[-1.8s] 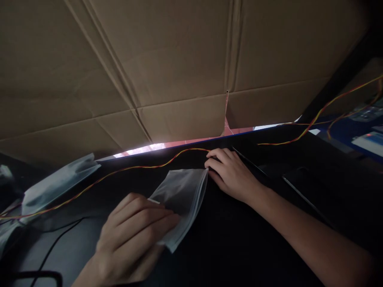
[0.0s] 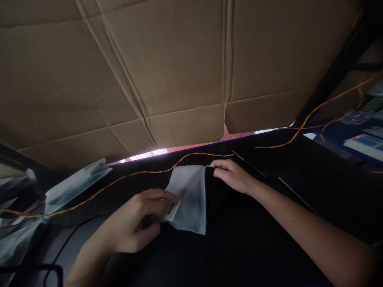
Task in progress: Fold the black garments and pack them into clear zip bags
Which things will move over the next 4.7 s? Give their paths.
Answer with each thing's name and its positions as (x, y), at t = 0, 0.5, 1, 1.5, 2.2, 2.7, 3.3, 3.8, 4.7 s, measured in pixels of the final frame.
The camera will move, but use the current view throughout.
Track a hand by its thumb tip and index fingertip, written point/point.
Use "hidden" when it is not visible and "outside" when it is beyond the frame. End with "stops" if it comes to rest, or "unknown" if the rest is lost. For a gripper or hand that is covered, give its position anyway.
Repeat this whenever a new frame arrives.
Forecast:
clear frosted zip bag with barcode label: (183, 201) (148, 209) (97, 220) stops
black garment: (211, 193) (218, 179) (208, 185) (196, 199) (189, 194) (190, 203) (190, 210) (190, 216) (196, 221)
right hand: (213, 172)/(210, 177) (216, 168)/(211, 161) (213, 173)/(207, 163) (217, 189)/(204, 188) (236, 167)/(220, 167) (215, 214)/(211, 206) (219, 239)/(214, 234) (226, 229)/(238, 231) (229, 253)/(222, 266)

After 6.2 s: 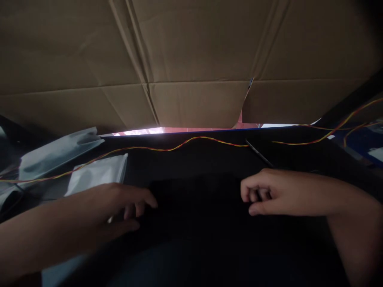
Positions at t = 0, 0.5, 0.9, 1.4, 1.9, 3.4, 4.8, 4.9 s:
clear frosted zip bag with barcode label: (93, 183) (93, 183) (93, 183) (93, 183) (93, 183) (93, 183) (115, 202) (116, 203)
black garment: (200, 199) (214, 196) (219, 198) (213, 207) (205, 214) (193, 211) (206, 199) (207, 197)
right hand: (251, 216)/(248, 209) (246, 168)/(253, 171) (268, 203)/(288, 197) (269, 189)/(266, 178) (239, 225)/(229, 210) (218, 215)/(210, 204) (189, 218)/(182, 199) (192, 211)/(185, 194)

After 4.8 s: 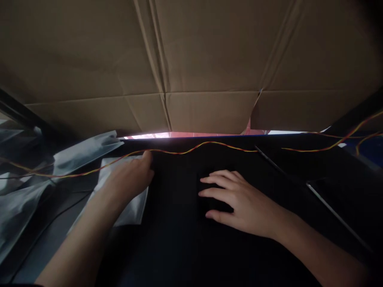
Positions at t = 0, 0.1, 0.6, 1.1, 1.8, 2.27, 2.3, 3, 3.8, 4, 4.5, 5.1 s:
clear frosted zip bag with barcode label: (140, 197) (142, 198) (187, 214) (171, 203) (171, 200) (183, 229) (184, 229) (198, 224) (206, 223) (204, 228) (199, 215) (206, 235)
black garment: (220, 199) (221, 197) (233, 192) (233, 192) (226, 184) (218, 218) (216, 218) (208, 223) (209, 222) (207, 228) (202, 213) (206, 233)
right hand: (205, 216)/(198, 198) (208, 209)/(201, 193) (217, 189)/(215, 200) (217, 192)/(216, 201) (229, 180)/(220, 162) (211, 250)/(192, 217) (210, 241)/(193, 211) (202, 236)/(191, 218) (210, 233)/(209, 212) (205, 257)/(190, 223) (229, 189)/(219, 193) (219, 175)/(222, 190)

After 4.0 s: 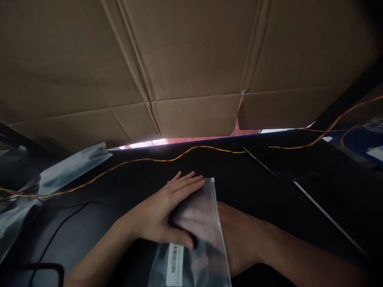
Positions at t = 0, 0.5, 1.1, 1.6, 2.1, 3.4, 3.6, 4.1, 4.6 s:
clear frosted zip bag with barcode label: (191, 238) (187, 224) (194, 244) (188, 248) (187, 257) (53, 246) stops
black garment: (193, 238) (187, 222) (191, 243) (185, 248) (185, 256) (54, 244) stops
left hand: (192, 256)/(205, 182) (189, 233)/(198, 174) (194, 198)/(198, 180) (193, 193)/(189, 202) (195, 194)/(201, 186) (179, 282)/(189, 246) (202, 206)/(202, 195) (202, 192)/(197, 169) unknown
right hand: (186, 270)/(172, 235) (211, 197)/(201, 201) (201, 183)/(205, 197) (198, 193)/(211, 210) (196, 201)/(203, 210) (205, 197)/(219, 210) (209, 189)/(214, 198) (207, 182)/(203, 166) (208, 184)/(203, 167)

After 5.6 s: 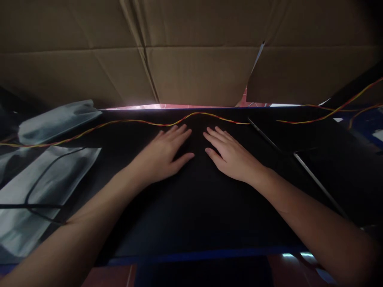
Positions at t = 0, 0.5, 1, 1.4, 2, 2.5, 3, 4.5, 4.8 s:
clear frosted zip bag with barcode label: (43, 191) (111, 185) (167, 180) (167, 169) (183, 167) (193, 178) (184, 177) (53, 170) (53, 170)
black garment: (44, 190) (117, 184) (169, 179) (170, 170) (184, 172) (196, 181) (192, 177) (199, 154) (207, 154)
right hand: (206, 149)/(201, 133) (207, 149)/(203, 134) (207, 161)/(199, 144) (187, 193)/(190, 195) (212, 148)/(209, 154) (216, 154)/(220, 155) (204, 162)/(206, 161) (223, 141)/(219, 131) (252, 131)/(245, 125)

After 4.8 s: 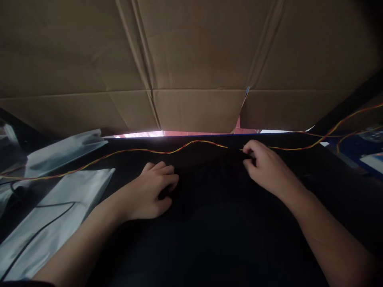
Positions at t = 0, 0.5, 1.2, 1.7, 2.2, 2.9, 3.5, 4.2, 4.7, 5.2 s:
black garment: (206, 182) (205, 185) (198, 186) (204, 187) (204, 193) (194, 201) (193, 204) (193, 203) (193, 200) (199, 208)
left hand: (166, 197)/(169, 196) (173, 191)/(177, 198) (179, 214)/(180, 166) (189, 212)/(194, 205) (191, 205)/(192, 182) (190, 215)/(183, 167) (193, 208)/(195, 163) (182, 180)/(180, 157) (174, 168)/(176, 152) (174, 196)/(175, 190)
right hand: (247, 161)/(241, 155) (237, 186)/(231, 195) (229, 200)/(212, 175) (223, 198)/(218, 200) (224, 171)/(221, 147) (213, 194)/(207, 166) (203, 205)/(192, 174) (213, 183)/(204, 166) (220, 165)/(211, 150) (226, 199)/(228, 191)

